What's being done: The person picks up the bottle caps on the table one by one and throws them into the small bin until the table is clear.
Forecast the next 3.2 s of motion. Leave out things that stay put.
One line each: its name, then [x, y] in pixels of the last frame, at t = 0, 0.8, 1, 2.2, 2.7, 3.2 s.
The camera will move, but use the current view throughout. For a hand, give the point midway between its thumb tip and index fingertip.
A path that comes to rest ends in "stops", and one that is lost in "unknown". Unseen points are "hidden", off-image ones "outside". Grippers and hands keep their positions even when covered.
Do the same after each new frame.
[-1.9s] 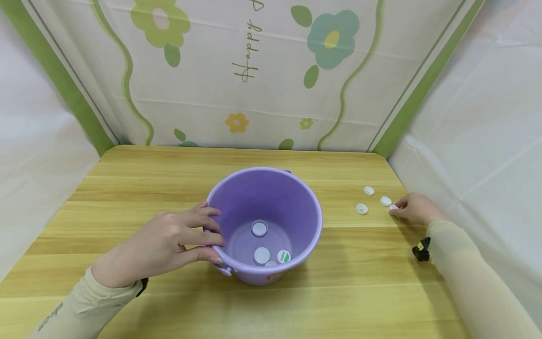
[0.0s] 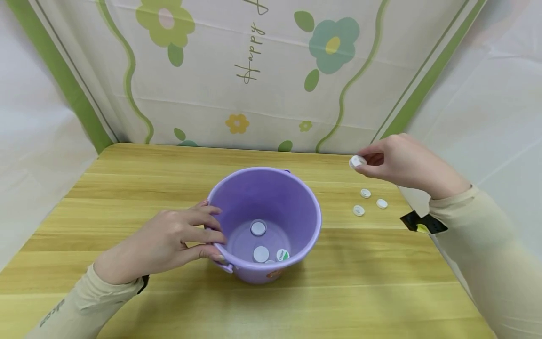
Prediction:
white bottle cap: [357, 162] [307, 166] [300, 169] [290, 175] [276, 243] [276, 243]
right hand: [357, 167] [307, 169] [300, 173] [290, 179] [294, 173] [331, 156]

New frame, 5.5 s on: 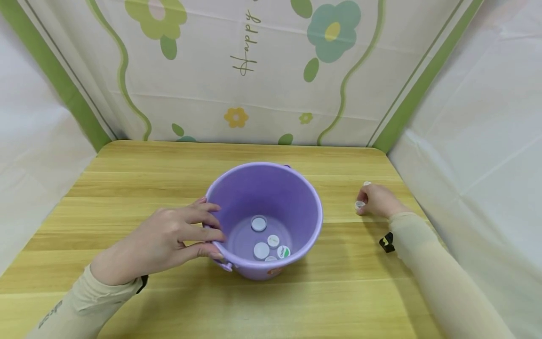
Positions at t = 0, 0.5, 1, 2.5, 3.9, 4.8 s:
white bottle cap: [360, 204] [360, 205] [360, 202] [298, 153] [241, 176] [248, 240]
right hand: [360, 209] [359, 208] [359, 204] [293, 158] [235, 182] [247, 167]

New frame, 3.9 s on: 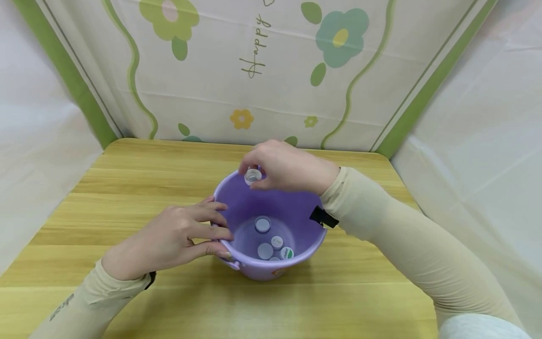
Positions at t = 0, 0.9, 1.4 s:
white bottle cap: [252, 176] [258, 239] [258, 239]
right hand: [246, 182] [258, 168] [332, 138]

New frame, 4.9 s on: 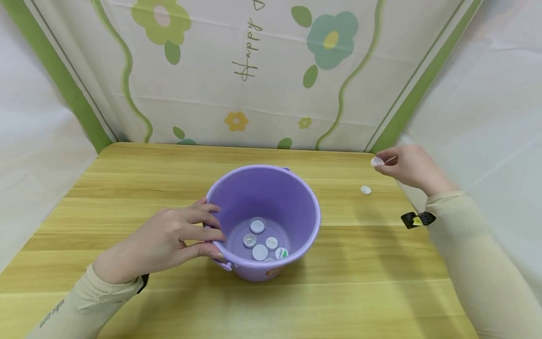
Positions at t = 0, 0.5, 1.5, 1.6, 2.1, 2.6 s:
white bottle cap: [377, 163] [346, 151] [290, 166] [287, 169] [284, 174] [286, 175]
right hand: [376, 163] [345, 151] [289, 169] [287, 171] [282, 177] [282, 179]

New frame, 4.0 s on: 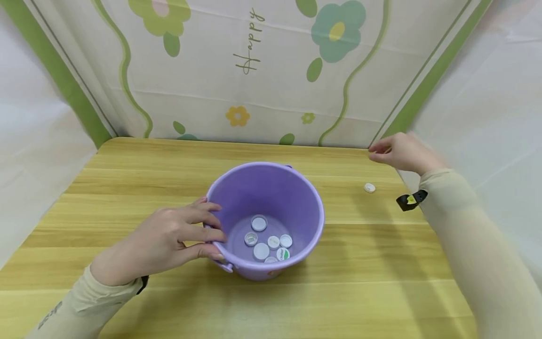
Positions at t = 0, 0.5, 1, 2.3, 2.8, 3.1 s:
white bottle cap: [370, 187] [370, 187] [370, 187] [369, 187] [364, 170] [355, 144]
right hand: [371, 155] [372, 176] [370, 187] [370, 187] [363, 168] [353, 141]

